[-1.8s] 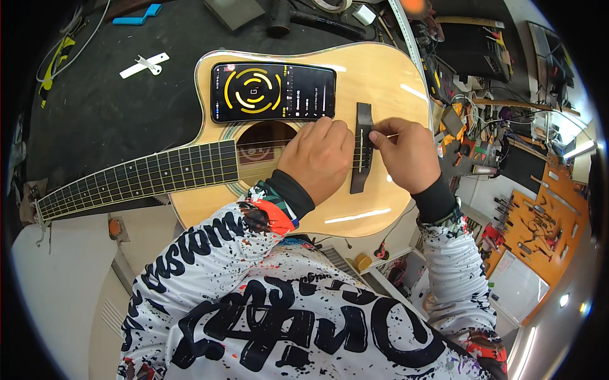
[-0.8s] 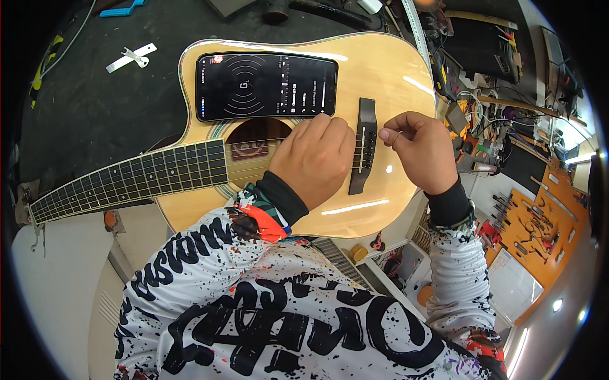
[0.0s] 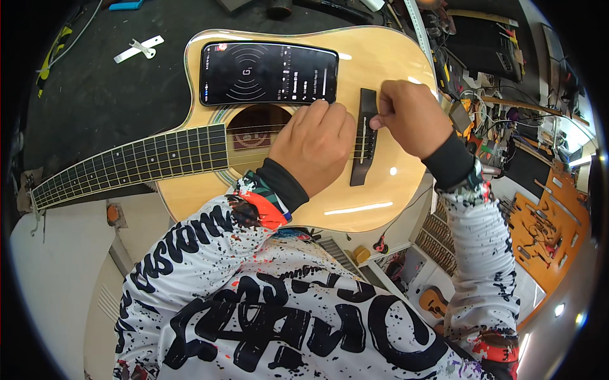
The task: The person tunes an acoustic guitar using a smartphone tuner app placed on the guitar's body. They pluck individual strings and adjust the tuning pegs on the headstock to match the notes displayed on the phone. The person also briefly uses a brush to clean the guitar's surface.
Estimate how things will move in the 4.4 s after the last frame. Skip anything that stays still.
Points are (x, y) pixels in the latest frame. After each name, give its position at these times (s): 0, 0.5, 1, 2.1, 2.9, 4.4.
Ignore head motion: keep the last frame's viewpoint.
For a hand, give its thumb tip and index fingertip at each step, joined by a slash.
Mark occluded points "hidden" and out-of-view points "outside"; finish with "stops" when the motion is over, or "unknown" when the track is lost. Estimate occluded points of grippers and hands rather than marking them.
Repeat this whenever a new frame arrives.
left hand: (333, 137)/(338, 129) (288, 171)/(304, 147) (124, 245)/(105, 229) (105, 242)/(100, 232) (108, 244)/(97, 235) (108, 309)/(101, 307)
right hand: (380, 120)/(389, 113) (406, 105)/(412, 99) (377, 201)/(383, 196) (214, 269)/(218, 250) (178, 208)/(176, 168) (435, 109)/(432, 96)

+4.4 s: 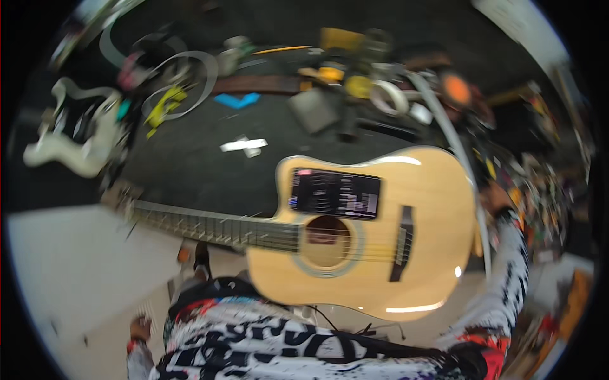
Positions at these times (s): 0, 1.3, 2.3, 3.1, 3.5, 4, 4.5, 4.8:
yellow and black cleaning brush: hidden (112, 219) (98, 213) (441, 294) (428, 248) (411, 275) (470, 245) (438, 218)
left hand: (147, 322)/(140, 317) (113, 225)/(108, 213) (108, 208)/(106, 194) (171, 236)/(159, 197) (177, 234)/(164, 199) (179, 234)/(166, 198) (180, 231)/(168, 197) (175, 228)/(161, 194)
right hand: (480, 201)/(477, 189) (112, 221)/(113, 216) (112, 228)/(107, 218) (389, 281)/(405, 270) (429, 257)/(446, 251) (407, 288)/(424, 280) (450, 242)/(465, 234) (446, 226)/(457, 210)

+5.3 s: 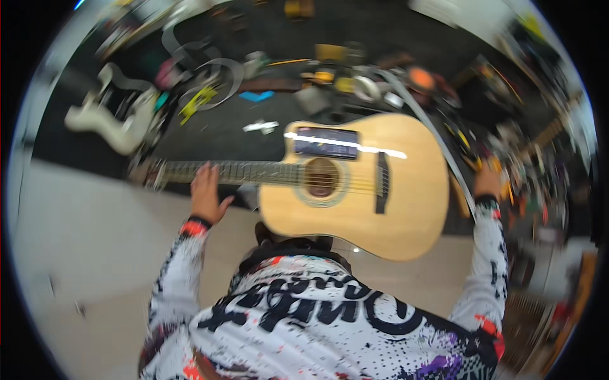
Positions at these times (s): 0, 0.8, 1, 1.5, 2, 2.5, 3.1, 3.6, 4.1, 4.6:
silver metal capo: (160, 183) (160, 183) (160, 183) (160, 183) (160, 183) (160, 183) (164, 183) (164, 183) (163, 190) (163, 127)
left hand: (228, 200)/(213, 167) (187, 230)/(171, 217) (172, 217)/(159, 203) (162, 201)/(146, 178) (164, 202)/(158, 178) (163, 202)/(158, 181) (164, 200)/(160, 186) (163, 197)/(160, 190) (160, 208)/(157, 200) (166, 139)/(159, 127)
right hand: (481, 171)/(482, 162) (393, 201)/(404, 190) (333, 217)/(340, 205) (360, 220)/(368, 210) (348, 213)/(354, 197) (342, 213)/(349, 194) (343, 212)/(350, 191) stops

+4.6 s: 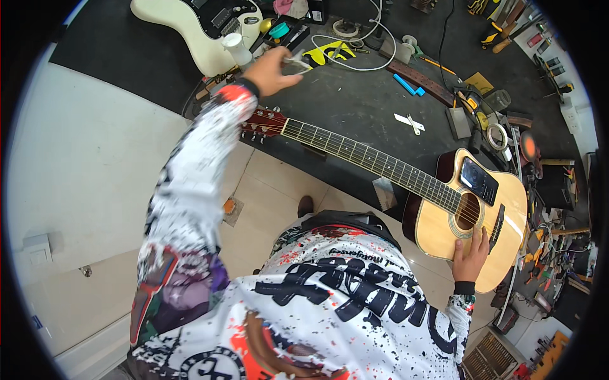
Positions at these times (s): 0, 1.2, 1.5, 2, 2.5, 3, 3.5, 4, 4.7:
silver metal capo: (298, 63) (321, 83) stops
left hand: (297, 80)/(287, 59) (253, 136)/(259, 141) (254, 135)/(258, 139) (250, 132)/(258, 137) (248, 132)/(256, 136) (242, 130)/(253, 132) (245, 129)/(241, 129) (240, 126)/(251, 136) (249, 131)/(250, 135)
right hand: (462, 241)/(477, 225) (464, 246)/(479, 235) (467, 250)/(482, 239) unknown

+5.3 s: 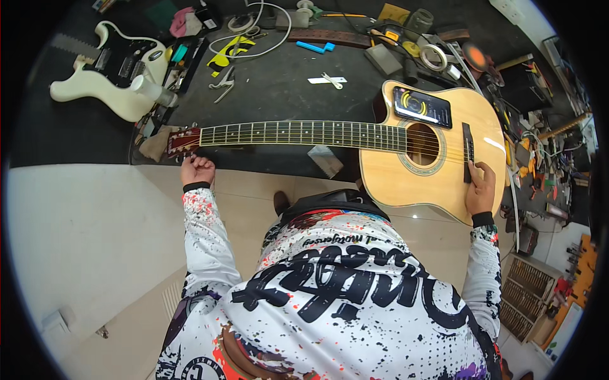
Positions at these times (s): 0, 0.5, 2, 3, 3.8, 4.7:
left hand: (190, 156)/(194, 156) (191, 155)/(194, 160) (196, 154)/(199, 155) (178, 157)/(183, 163) (166, 163)/(169, 166) (167, 165)/(171, 168)
right hand: (476, 183)/(470, 163) (477, 183)/(472, 162) (478, 188)/(473, 165) (471, 180)/(468, 165) (479, 198)/(482, 190) (468, 166)/(471, 172)

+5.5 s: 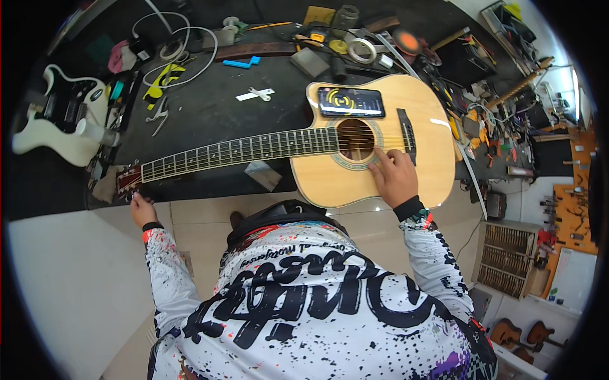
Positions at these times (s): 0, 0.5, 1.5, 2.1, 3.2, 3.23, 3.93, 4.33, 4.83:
right hand: (373, 166)/(377, 149) (376, 163)/(381, 152) (376, 164)/(382, 147) (387, 164)/(395, 155) (410, 161)/(410, 148) (410, 162)/(410, 149) (419, 148)/(423, 145) (402, 138)/(412, 139) (389, 151)/(392, 139)

